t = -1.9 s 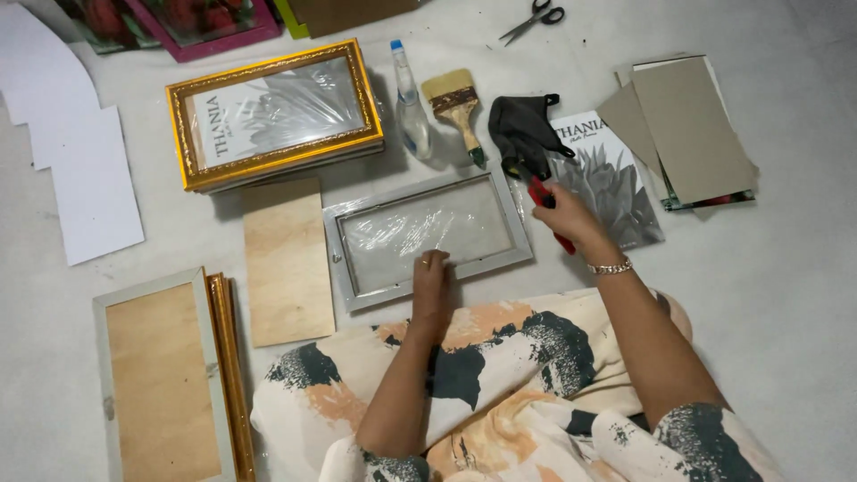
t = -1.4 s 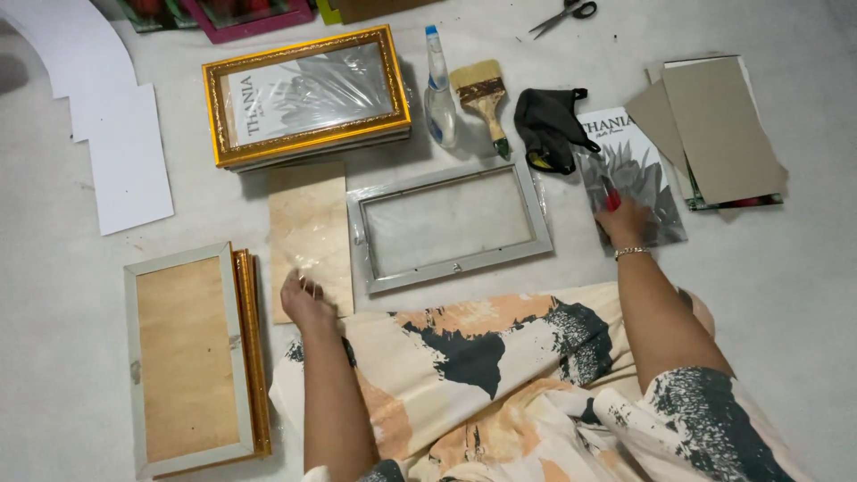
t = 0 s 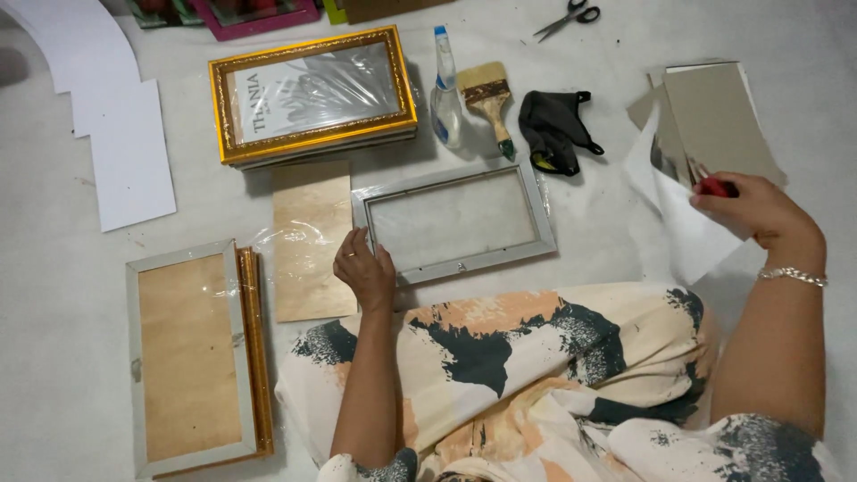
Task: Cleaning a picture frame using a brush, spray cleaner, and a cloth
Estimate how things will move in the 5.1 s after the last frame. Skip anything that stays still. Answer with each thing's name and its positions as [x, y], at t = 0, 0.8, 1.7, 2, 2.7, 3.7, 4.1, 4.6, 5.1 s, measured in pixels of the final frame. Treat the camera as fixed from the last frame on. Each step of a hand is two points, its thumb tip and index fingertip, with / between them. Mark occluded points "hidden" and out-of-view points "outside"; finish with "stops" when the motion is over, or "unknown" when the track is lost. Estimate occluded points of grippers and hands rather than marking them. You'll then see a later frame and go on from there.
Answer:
red utility knife: [712, 186] [512, 284] [605, 239] [596, 239] stops
THANIA flower print sheet: [676, 201] [444, 288] [462, 278] [466, 275] [641, 166] stops
wide wooden paintbrush: [489, 103] [489, 103] [489, 103] [489, 103] [489, 103] [489, 103] [496, 98] [544, 188] [523, 164]
left hand: [380, 250]/[366, 231] [337, 242]/[374, 242] [402, 278]/[407, 255] [403, 264]/[401, 247] [389, 254]/[385, 242] [393, 252]/[388, 246] [378, 248]/[378, 244] [379, 258]/[364, 245] [382, 272]/[362, 249]
right hand: [703, 205]/[717, 190] [486, 305]/[487, 284] [564, 211]/[584, 200] [523, 234]/[525, 218] [653, 233]/[678, 222] [536, 141]/[549, 117] [510, 132]/[519, 117] [546, 184]/[554, 177] [520, 158]/[519, 149]

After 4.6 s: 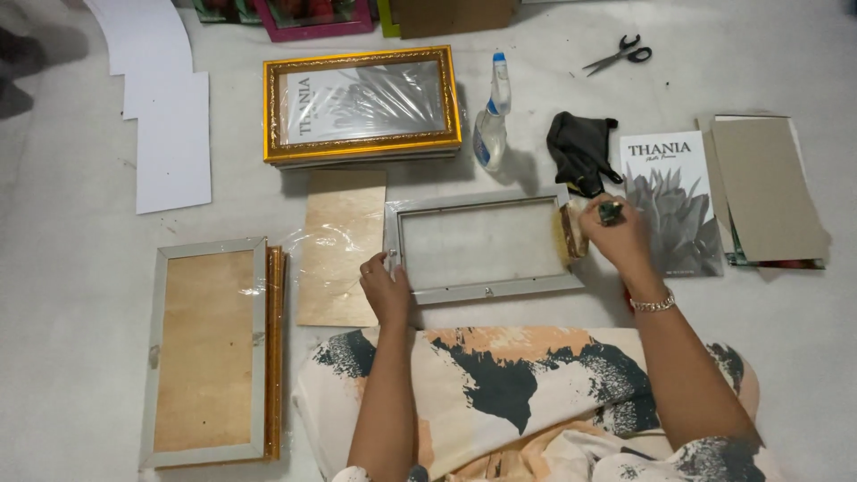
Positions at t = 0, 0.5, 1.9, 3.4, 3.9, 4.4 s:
wide wooden paintbrush: [584, 225] [563, 196] [461, 273] [404, 219] [542, 217] [481, 228]
left hand: [401, 271]/[387, 256] [401, 286]/[384, 260] [372, 275]/[358, 264] [350, 273]/[337, 264] stops
right hand: [582, 219]/[590, 212] [558, 190]/[557, 180] [451, 281]/[455, 267] [414, 225]/[410, 213] [548, 226]/[530, 216] [492, 239]/[483, 227]

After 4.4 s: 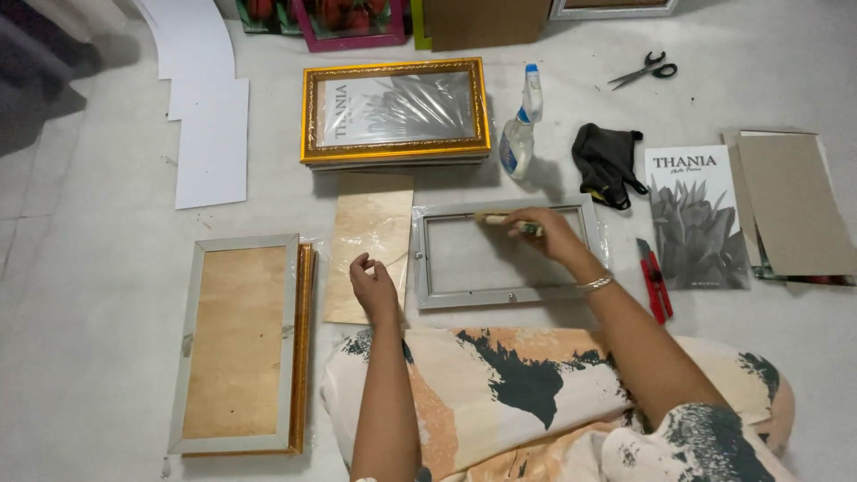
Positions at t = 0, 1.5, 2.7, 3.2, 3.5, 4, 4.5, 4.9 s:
wide wooden paintbrush: [506, 222] [501, 268] [478, 194] [463, 188] [449, 266] [462, 270] [463, 251] [454, 220]
left hand: [379, 265]/[368, 256] [379, 264]/[373, 257] [383, 262]/[381, 256] stops
right hand: [516, 234]/[507, 223] [506, 259]/[514, 263] [475, 211]/[478, 208] [457, 202]/[461, 199] [441, 259]/[442, 254] [452, 237]/[460, 239] [462, 217]/[468, 222] [457, 202]/[464, 208]

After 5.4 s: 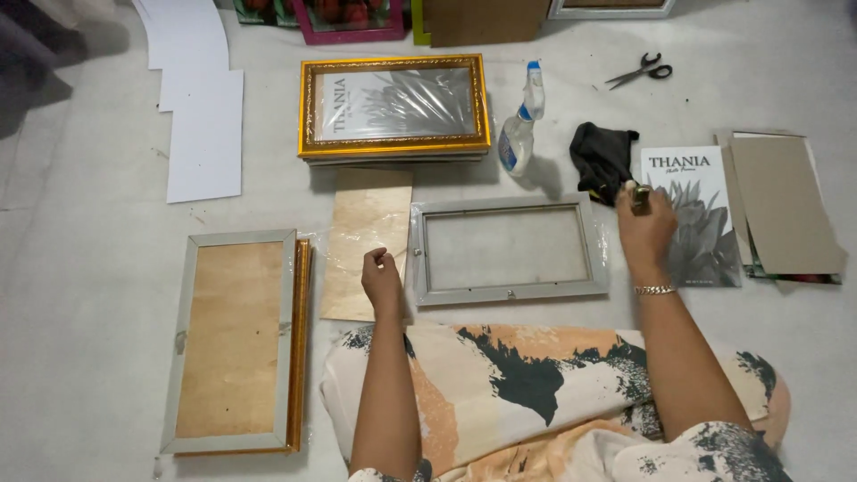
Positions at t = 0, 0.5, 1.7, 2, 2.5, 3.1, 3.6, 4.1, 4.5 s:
wide wooden paintbrush: [636, 197] [442, 231] [476, 250] [604, 243] [453, 239] [572, 208] [497, 210] [560, 254] [577, 175]
right hand: [631, 187]/[626, 205] [439, 222]/[449, 226] [479, 246]/[481, 239] [598, 235]/[610, 234] [453, 235]/[457, 229] [564, 201]/[573, 198] [503, 208]/[503, 195] [566, 243]/[565, 235] [574, 190]/[573, 181]

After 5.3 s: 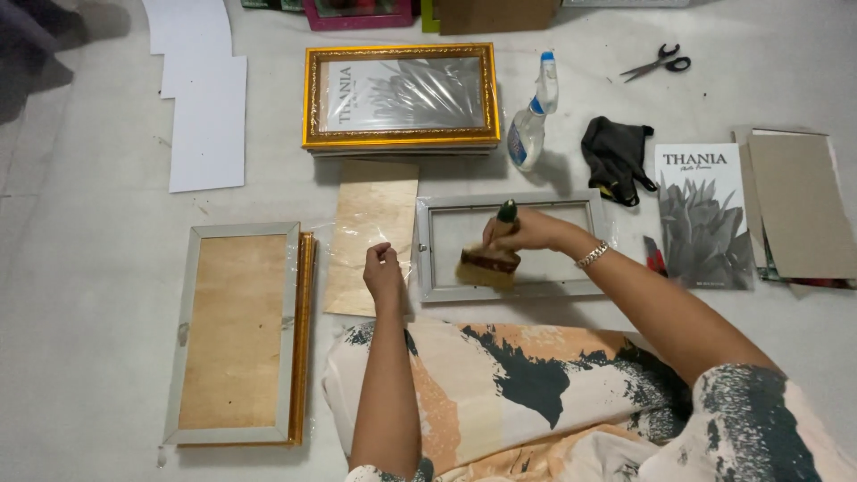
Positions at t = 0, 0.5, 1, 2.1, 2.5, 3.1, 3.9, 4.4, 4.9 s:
wide wooden paintbrush: [493, 254] [470, 265] [462, 255] [592, 206] [606, 245] [597, 252] [457, 214] [468, 192] [524, 174]
right hand: [493, 247]/[487, 241] [466, 259]/[465, 252] [451, 233]/[453, 230] [612, 218]/[599, 204] [590, 222]/[611, 225] [587, 254]/[590, 247] [450, 210]/[456, 209] [466, 201]/[467, 194] [518, 191]/[523, 190]

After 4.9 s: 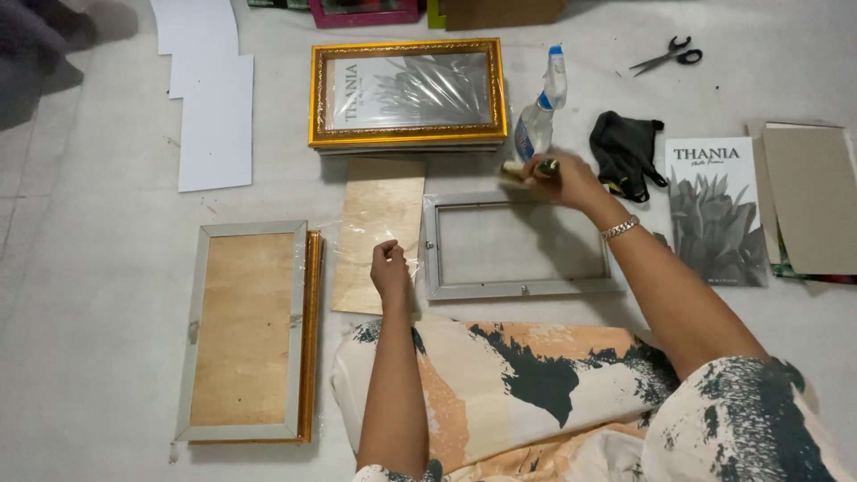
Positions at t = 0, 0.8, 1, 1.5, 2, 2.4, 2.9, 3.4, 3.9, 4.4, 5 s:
wide wooden paintbrush: [529, 173] [588, 244] [611, 166] [634, 161] [658, 134] [604, 93] [595, 103] stops
clear spray bottle with blue nozzle: [538, 114] [538, 114] [538, 114] [538, 114] [538, 114] [538, 114] [541, 116] [573, 176] [637, 270] [590, 275] [552, 118]
right hand: [523, 190]/[528, 188] [585, 239]/[587, 234] [602, 191]/[602, 181] [625, 184]/[622, 175] [654, 173]/[631, 163] [588, 133]/[589, 118] [526, 131]/[562, 79] [580, 134]/[585, 117] [592, 251]/[606, 241] [545, 243]/[555, 245] [548, 104]/[572, 81]

